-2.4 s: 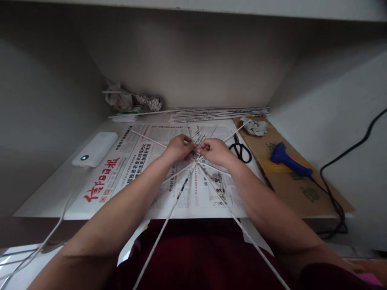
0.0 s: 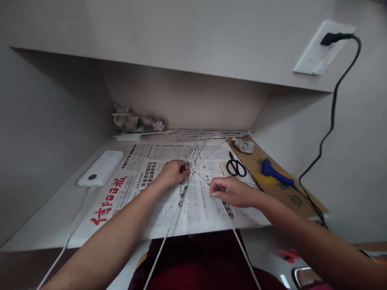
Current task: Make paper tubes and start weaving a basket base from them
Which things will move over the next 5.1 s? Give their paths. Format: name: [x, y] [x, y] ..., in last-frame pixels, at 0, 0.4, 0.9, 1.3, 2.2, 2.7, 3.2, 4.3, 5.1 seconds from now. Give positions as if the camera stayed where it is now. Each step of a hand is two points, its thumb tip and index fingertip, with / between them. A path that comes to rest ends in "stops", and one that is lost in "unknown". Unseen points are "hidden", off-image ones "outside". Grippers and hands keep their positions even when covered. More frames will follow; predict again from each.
right hand: [214, 192]/[213, 193] [215, 212]/[213, 216] [226, 183]/[225, 186] [196, 147]/[194, 148] [196, 144]/[194, 143] [231, 148]/[232, 149] unknown

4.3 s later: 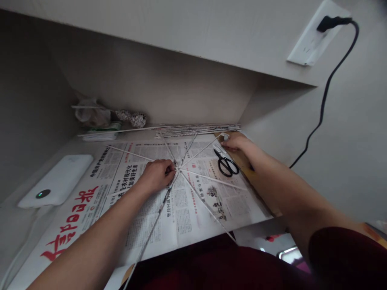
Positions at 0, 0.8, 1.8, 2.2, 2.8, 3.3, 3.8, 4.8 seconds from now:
right hand: [220, 145]/[228, 149] [220, 155]/[225, 155] [227, 159]/[227, 158] [225, 151]/[223, 152] [199, 145]/[197, 144] [186, 144]/[183, 145] [181, 145]/[183, 144] [227, 149]/[226, 150]

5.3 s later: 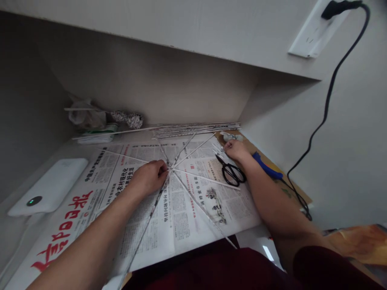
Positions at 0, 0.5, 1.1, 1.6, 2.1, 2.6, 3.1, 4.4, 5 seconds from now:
left hand: [166, 172]/[165, 173] [166, 173]/[165, 173] [165, 172]/[166, 171] [160, 166]/[160, 168] [167, 173]/[167, 173] [166, 173]/[169, 173] [167, 178]/[174, 171] unknown
right hand: [226, 148]/[225, 149] [220, 151]/[221, 151] [217, 147]/[220, 149] [187, 152]/[187, 153] [182, 156]/[177, 153] [186, 155]/[180, 153] [189, 159]/[182, 157] [188, 129]/[181, 127] [174, 122]/[166, 120]

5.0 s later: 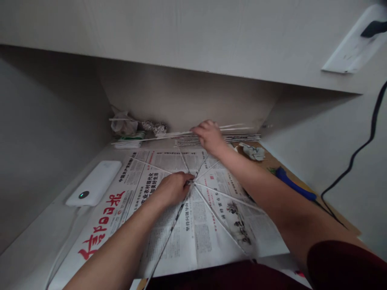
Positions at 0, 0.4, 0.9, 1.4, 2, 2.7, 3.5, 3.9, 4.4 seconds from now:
star-shaped paper tube basket base: hidden [191, 179] [191, 179] [191, 179] [191, 179] [189, 180] [179, 178] stops
pair of long paper tubes: [218, 129] [223, 148] [226, 155] [229, 156] [229, 163] [232, 164] [234, 163] stops
right hand: [198, 133]/[190, 131] [198, 156]/[191, 156] [203, 157]/[197, 157] [203, 158]/[199, 158] [197, 165]/[193, 166] [195, 168]/[190, 169] [195, 169]/[188, 171] [195, 170]/[187, 170] [192, 171]/[186, 171]

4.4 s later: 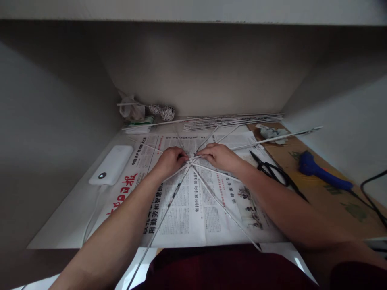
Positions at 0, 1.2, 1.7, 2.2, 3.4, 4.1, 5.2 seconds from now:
pair of long paper tubes: [251, 145] [246, 146] [245, 146] [243, 146] stops
blue hot glue gun: [317, 170] [317, 170] [301, 168] [279, 165] [199, 158] stops
right hand: [202, 156]/[195, 155] [269, 156]/[264, 149] unknown

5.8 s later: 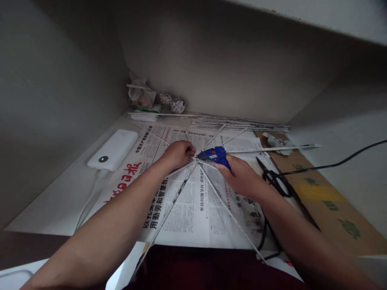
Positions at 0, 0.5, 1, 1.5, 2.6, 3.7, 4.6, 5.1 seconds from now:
right hand: [217, 164]/[221, 167] [218, 163]/[223, 166] [217, 164]/[221, 166] [218, 164]/[222, 166] [219, 165]/[223, 168] [215, 172]/[218, 170] stops

